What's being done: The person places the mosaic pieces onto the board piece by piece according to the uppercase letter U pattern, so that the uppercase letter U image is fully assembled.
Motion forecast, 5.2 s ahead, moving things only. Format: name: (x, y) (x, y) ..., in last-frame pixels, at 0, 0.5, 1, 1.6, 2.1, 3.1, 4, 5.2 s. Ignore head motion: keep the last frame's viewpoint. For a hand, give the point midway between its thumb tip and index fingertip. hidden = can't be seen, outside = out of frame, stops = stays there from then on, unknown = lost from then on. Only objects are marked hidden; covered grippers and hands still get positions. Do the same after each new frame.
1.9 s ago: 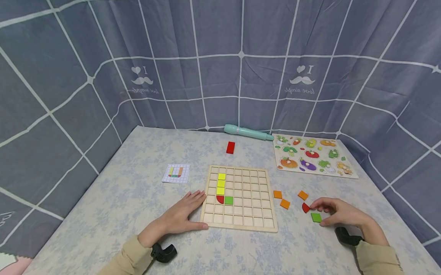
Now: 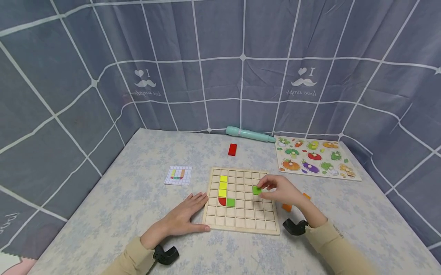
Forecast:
green square tile: (256, 190) (242, 200) (240, 203) stops
red quarter-circle tile: (308, 210) (308, 210) (308, 210) (308, 210) (308, 210) (308, 210) (306, 208) (291, 200)
right hand: (256, 193) (240, 202) (238, 204) (272, 190) (294, 195) (301, 201) (302, 209) (286, 204)

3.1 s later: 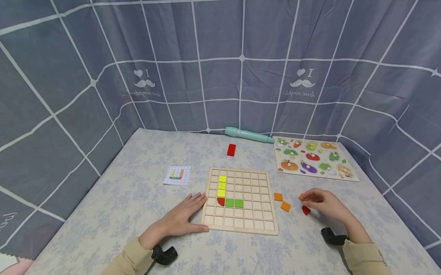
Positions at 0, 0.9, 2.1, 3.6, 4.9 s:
red quarter-circle tile: (306, 210) (304, 208) (290, 200) (248, 202) (248, 204)
right hand: (300, 201) (300, 209) (284, 204) (247, 203) (264, 193)

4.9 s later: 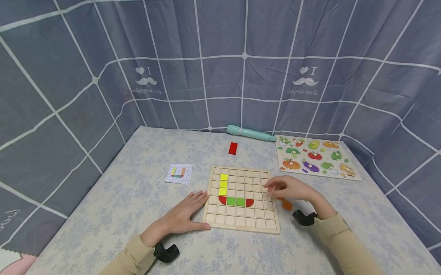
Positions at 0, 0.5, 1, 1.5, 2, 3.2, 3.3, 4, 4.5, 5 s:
orange square tile: (280, 196) (280, 196) (280, 195) (280, 195) (280, 196) (256, 190) (254, 190) (249, 192) stops
right hand: (265, 192) (280, 192) (278, 194) (276, 196) (275, 197) (251, 191) (249, 191) (244, 194) (246, 194) (262, 192)

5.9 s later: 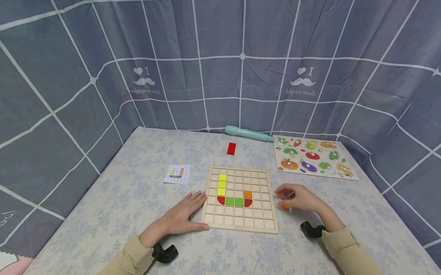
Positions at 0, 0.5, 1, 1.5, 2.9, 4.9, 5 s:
orange square tile: (286, 207) (285, 203) (285, 204) (285, 203) (249, 186) stops
right hand: (275, 199) (277, 203) (279, 205) (280, 205) (244, 188) (286, 186) (288, 187)

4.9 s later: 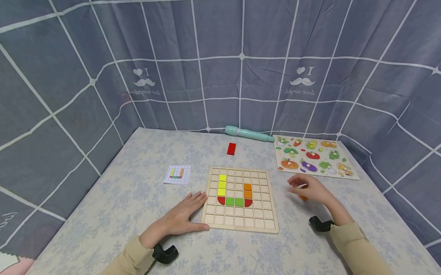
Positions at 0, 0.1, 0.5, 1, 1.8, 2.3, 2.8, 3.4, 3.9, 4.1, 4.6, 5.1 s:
orange square tile: (303, 198) (303, 198) (303, 198) (303, 198) (303, 195) (304, 194) (303, 194) (284, 180) (257, 175) (252, 175) (247, 180) (247, 180)
right hand: (287, 186) (289, 187) (294, 189) (297, 190) (298, 194) (298, 193) (298, 193) (280, 178) (252, 174) (246, 175) (241, 179) (243, 179)

